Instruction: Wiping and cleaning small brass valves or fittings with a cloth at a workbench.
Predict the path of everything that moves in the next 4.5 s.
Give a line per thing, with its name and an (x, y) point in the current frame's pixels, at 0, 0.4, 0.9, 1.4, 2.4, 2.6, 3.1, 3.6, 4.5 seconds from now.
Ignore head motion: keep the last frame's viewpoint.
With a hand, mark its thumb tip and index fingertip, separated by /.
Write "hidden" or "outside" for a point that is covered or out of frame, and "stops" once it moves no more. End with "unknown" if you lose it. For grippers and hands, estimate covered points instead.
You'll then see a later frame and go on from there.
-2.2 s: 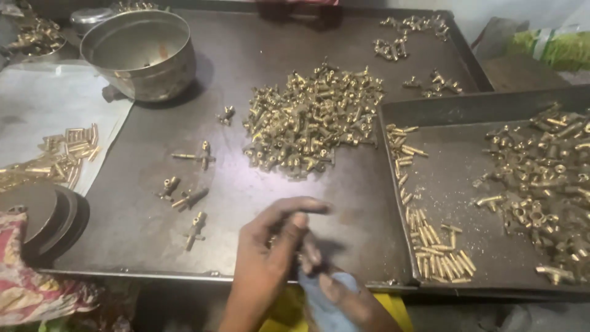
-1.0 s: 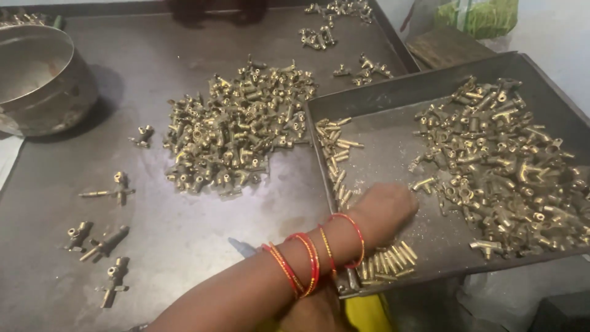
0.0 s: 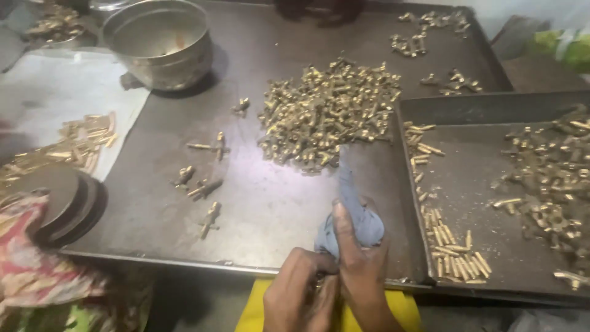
blue cloth with pointed tip: (352, 224) (338, 228) (334, 266) (345, 285) (356, 245) (339, 246) (320, 231) (304, 218) (317, 299)
brass valve: (319, 284) (298, 292) (305, 295) (287, 265) (293, 154) hidden hidden hidden hidden
brass valve: (508, 205) (508, 205) (508, 205) (508, 205) (508, 205) (508, 205) (530, 194) (448, 183) (277, 259)
small brass pin: (366, 235) (318, 271) (309, 261) (312, 252) hidden hidden hidden hidden hidden
left hand: (332, 273)/(328, 266) (314, 275)/(310, 273) (305, 260)/(309, 262) (272, 244)/(282, 222) (300, 156)/(299, 144) (347, 150)/(348, 129) (520, 202)/(526, 200) (444, 183)/(443, 174) (280, 215)/(299, 209)
right hand: (340, 210)/(340, 202) (327, 217)/(328, 214) (318, 270)/(313, 243) (325, 271)/(326, 255) (336, 247)/(346, 227) (331, 252)/(341, 228) unknown

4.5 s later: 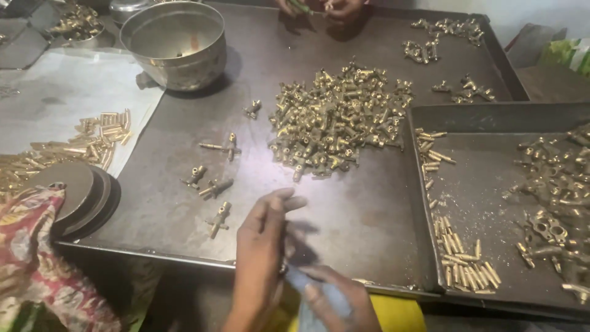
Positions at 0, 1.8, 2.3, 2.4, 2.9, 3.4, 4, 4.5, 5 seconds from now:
blue cloth with pointed tip: (321, 301) hidden (316, 222) (361, 260) (356, 231) (339, 260) (345, 287) (376, 252) (359, 250)
brass valve: (284, 258) hidden (406, 206) (358, 214) (325, 299) (280, 273) (300, 261) (340, 242) (288, 136)
small brass pin: hidden hidden (434, 213) (392, 207) (344, 228) (305, 245) hidden hidden hidden
left hand: (288, 215)/(306, 210) (463, 227)/(455, 225) (435, 212)/(439, 203) (380, 215)/(383, 204) (338, 277)/(339, 273) (299, 252)/(303, 253) (275, 217)/(293, 199) (326, 248)/(332, 227) (292, 139)/(290, 125)

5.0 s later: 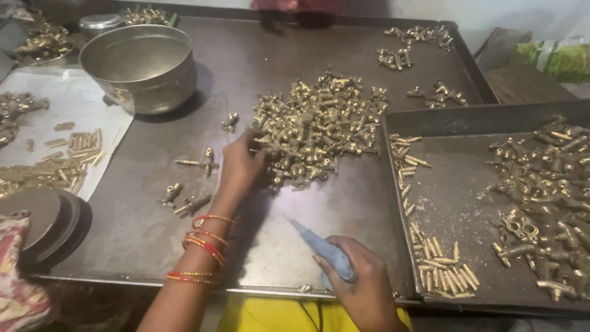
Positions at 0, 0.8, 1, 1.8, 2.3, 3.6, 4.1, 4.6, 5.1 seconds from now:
blue cloth with pointed tip: (334, 258) (311, 247) (312, 246) (345, 257) (347, 279) (334, 314) (506, 248) (493, 249) (490, 228)
brass valve: hidden hidden hidden (321, 203) (300, 236) (258, 264) (287, 258) (317, 250) (349, 243)
left hand: (265, 149)/(262, 135) (523, 236)/(536, 232) (510, 244)/(527, 237) (319, 205)/(320, 183) (281, 224)/(293, 211) (250, 250)/(262, 219) (411, 209)/(428, 182) (427, 213)/(429, 208) (384, 235)/(382, 223)
right hand: (321, 260)/(329, 243) (316, 273)/(318, 250) (314, 266)/(318, 247) (332, 256)/(337, 231) (329, 271)/(330, 247) (324, 304)/(312, 284) (509, 229)/(517, 216) (507, 232)/(516, 214) (490, 209)/(485, 194)

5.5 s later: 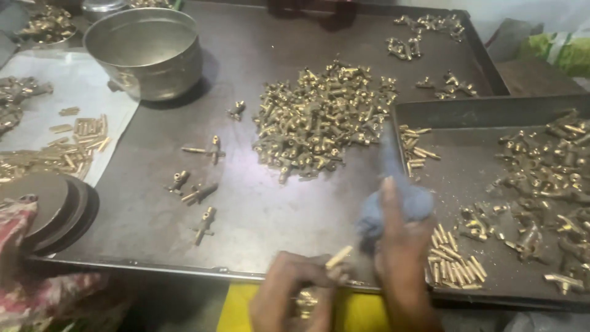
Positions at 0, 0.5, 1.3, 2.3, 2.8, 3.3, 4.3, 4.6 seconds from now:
blue cloth with pointed tip: (396, 208) (388, 222) (321, 289) (346, 245) (312, 221) (312, 245) (312, 303) (317, 305)
brass valve: (305, 301) (263, 275) (281, 261) (283, 132) hidden hidden hidden hidden
brass valve: hidden hidden hidden hidden hidden (456, 192) (278, 279) (268, 274)
small brass pin: (339, 256) (294, 240) hidden hidden hidden hidden hidden hidden
left hand: (328, 269)/(322, 274) (286, 250)/(277, 243) (256, 228)/(278, 213) (292, 127)/(283, 120) (474, 207)/(480, 203) (440, 196)/(443, 185) (280, 223)/(304, 214) (282, 228)/(306, 218)
right hand: (381, 195)/(376, 195) (363, 211)/(380, 210) (314, 275)/(313, 257) (329, 248)/(342, 228) (326, 311)/(338, 291) unknown

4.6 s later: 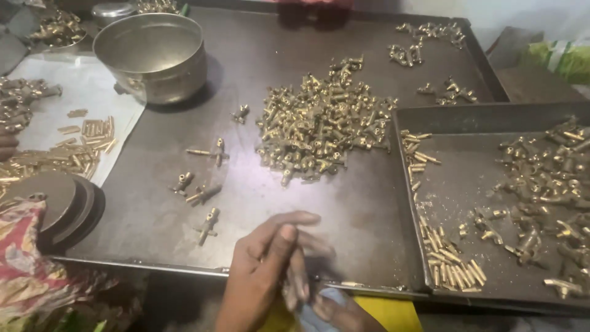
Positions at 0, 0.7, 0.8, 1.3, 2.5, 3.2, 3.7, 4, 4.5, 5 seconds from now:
blue cloth with pointed tip: (321, 309) (343, 316) (422, 287) (507, 240) (421, 248) (406, 262) (414, 265) (398, 272) (313, 316) (328, 295)
brass valve: (274, 277) (256, 270) hidden hidden (377, 309) (282, 287) (289, 285) (293, 284) (298, 282) (303, 295)
small brass pin: hidden hidden hidden hidden hidden (317, 255) (374, 241) (365, 243) hidden hidden
left hand: (288, 231)/(311, 222) (256, 250)/(264, 224) (273, 258)/(284, 237) (454, 194)/(460, 179) (400, 289)/(403, 289) (312, 267)/(305, 263) (318, 267)/(330, 254) (314, 268)/(333, 241) (277, 245)/(289, 230) (290, 252)/(297, 234)
right hand: (317, 303)/(300, 288) (355, 299)/(341, 281) (422, 277)/(421, 249) (497, 227)/(518, 209) (413, 235)/(414, 224) (387, 246)/(390, 237) (381, 259)/(383, 240) (374, 265)/(376, 250) (311, 309)/(314, 295) (313, 305)/(317, 280)

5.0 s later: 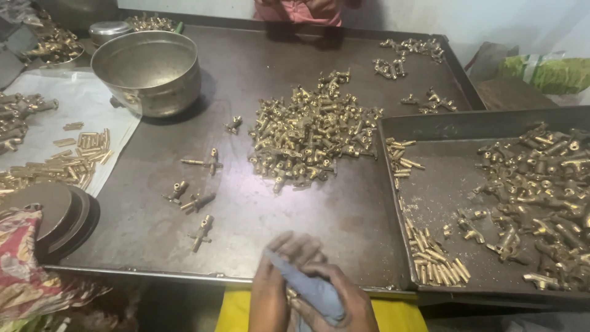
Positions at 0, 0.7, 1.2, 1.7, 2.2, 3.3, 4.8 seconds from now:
blue cloth with pointed tip: (315, 293) (348, 250) (343, 255) (337, 254) (338, 250) (321, 256) hidden
brass valve: (291, 294) (275, 225) hidden hidden hidden hidden hidden
heap of brass valves: (312, 132) (312, 132) (316, 129) (311, 125) (314, 97) stops
left hand: (278, 252)/(285, 235) (282, 232)/(277, 216) (313, 167)/(275, 126) (329, 175)/(284, 131) (324, 134)/(285, 95) (382, 143)/(366, 110) (457, 189)/(451, 184)
right hand: (301, 303)/(304, 279) (328, 252)/(335, 235) (326, 252)/(336, 240) (321, 252)/(331, 238) (323, 248)/(333, 233) (313, 259)/(320, 241) unknown

